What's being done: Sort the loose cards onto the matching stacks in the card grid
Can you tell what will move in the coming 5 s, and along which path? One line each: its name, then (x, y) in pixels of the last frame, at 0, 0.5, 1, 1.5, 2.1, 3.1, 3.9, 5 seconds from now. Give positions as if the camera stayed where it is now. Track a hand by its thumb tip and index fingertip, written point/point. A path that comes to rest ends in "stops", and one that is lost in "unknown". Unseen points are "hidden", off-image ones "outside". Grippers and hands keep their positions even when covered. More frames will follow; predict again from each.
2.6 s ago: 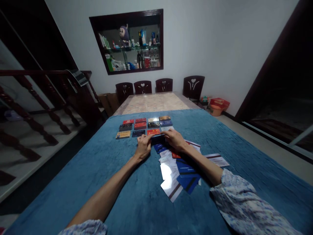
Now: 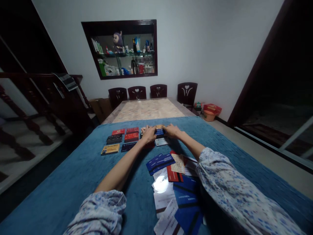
cream and gold card: (178, 164) (178, 164) (178, 164) (178, 164) (178, 164) (187, 163) (187, 157) (182, 153)
left hand: (154, 136)/(157, 132) (156, 137)/(157, 134) (157, 137)/(157, 132) (158, 136)/(159, 133) (170, 159)/(172, 157) (194, 175)/(186, 170) (185, 162)/(185, 162) (174, 158)/(178, 150)
right hand: (165, 135)/(163, 131) (166, 136)/(164, 133) (168, 135)/(164, 133) (170, 135)/(165, 132) (181, 148)/(176, 150) (192, 163)/(187, 165) (191, 157)/(187, 157) (188, 159)/(182, 147)

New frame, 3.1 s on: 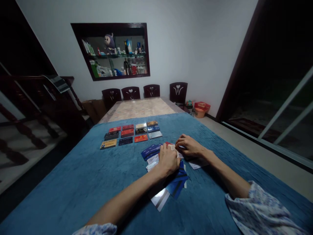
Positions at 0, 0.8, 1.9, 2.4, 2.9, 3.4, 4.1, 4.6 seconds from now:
cream and gold card: (175, 150) (175, 146) (171, 143) (166, 141) (149, 129) (140, 123) (141, 126) (141, 126)
left hand: (180, 158)/(174, 155) (173, 148)/(173, 149) (164, 147)/(167, 140) (161, 145)/(162, 139) (145, 135)/(146, 130) (136, 127)/(137, 126) (136, 130)/(137, 130) (137, 127)/(138, 127)
right hand: (178, 149)/(175, 151) (178, 145)/(175, 146) (176, 147)/(171, 138) (171, 145)/(167, 136) (156, 133)/(154, 128) (146, 126)/(145, 124) stops

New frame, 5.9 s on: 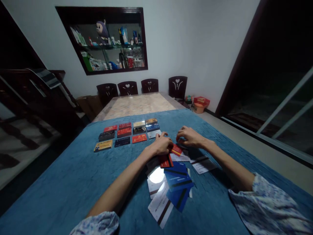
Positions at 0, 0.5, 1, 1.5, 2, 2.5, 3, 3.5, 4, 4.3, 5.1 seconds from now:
red card: (177, 150) (176, 148) (175, 147) (174, 147) (174, 145) (175, 138) (172, 138) (171, 136) (166, 139) (157, 139) (128, 129)
left hand: (166, 150)/(171, 151) (173, 152)/(173, 148) (171, 150)/(170, 150) (167, 149)/(168, 150) (166, 145)/(170, 147) (163, 139)/(171, 136) (165, 140)/(169, 135) (165, 142)/(167, 133) (160, 144)/(162, 136) (151, 144)/(154, 136) (125, 134)/(127, 129)
right hand: (180, 142)/(177, 143) (179, 152)/(177, 146) (180, 151)/(178, 147) (181, 152)/(178, 147) (182, 148)/(178, 148) (182, 137)/(176, 137) (179, 137)/(174, 133) (179, 140)/(173, 131) (173, 143)/(169, 135) (165, 143)/(161, 135) (136, 132)/(137, 128)

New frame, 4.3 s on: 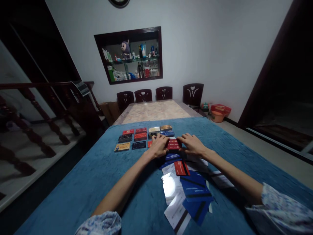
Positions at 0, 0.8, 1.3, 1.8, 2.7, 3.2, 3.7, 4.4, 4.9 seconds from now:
red card: (173, 144) (146, 133) (140, 128) stops
left hand: (167, 150)/(170, 142) (142, 138)/(144, 132) (136, 132)/(138, 130) (137, 134)/(138, 133) (136, 133)/(140, 130) (142, 134)/(146, 132) (159, 149)/(162, 149) (168, 164)/(167, 160) (167, 162)/(166, 162)
right hand: (181, 149)/(177, 141) (153, 136)/(153, 133) (146, 131)/(145, 128) (146, 133)/(146, 130) (150, 132)/(148, 130) (155, 130)/(153, 131) (173, 145)/(171, 147) (181, 162)/(175, 155) (180, 159)/(175, 156)

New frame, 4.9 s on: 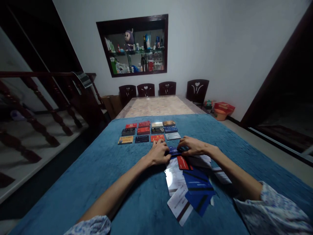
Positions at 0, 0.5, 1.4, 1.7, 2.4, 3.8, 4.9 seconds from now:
dark blue card: (173, 151) (169, 146) (169, 144) (168, 142) (171, 134) (171, 128) (171, 129)
left hand: (170, 156)/(169, 156) (162, 145)/(166, 147) (160, 148)/(165, 140) (161, 147)/(165, 139) (165, 141)/(168, 132) (166, 131)/(169, 128) (162, 140)/(165, 142)
right hand: (183, 154)/(177, 151) (179, 144)/(175, 147) (176, 146)/(170, 139) (177, 147)/(169, 136) (178, 140)/(174, 130) (176, 131)/(174, 128) (180, 136)/(178, 138)

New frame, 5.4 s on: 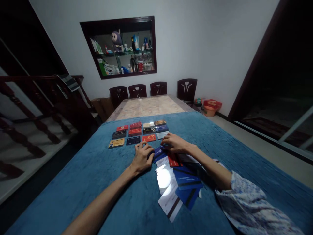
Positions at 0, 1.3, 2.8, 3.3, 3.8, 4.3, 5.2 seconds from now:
dark blue card: (159, 152) (156, 146) (157, 140) (161, 130) (161, 126) (162, 127) (164, 127)
left hand: (153, 154)/(155, 153) (148, 148)/(152, 144) (152, 146)/(154, 136) (157, 135)/(158, 128) (158, 130)/(158, 126) (158, 131)/(159, 127) (162, 133)/(164, 130)
right hand: (166, 148)/(160, 146) (164, 144)/(158, 140) (165, 145)/(160, 135) (168, 134)/(164, 127) (167, 129)/(164, 124) (167, 129)/(164, 126) (179, 131)/(174, 129)

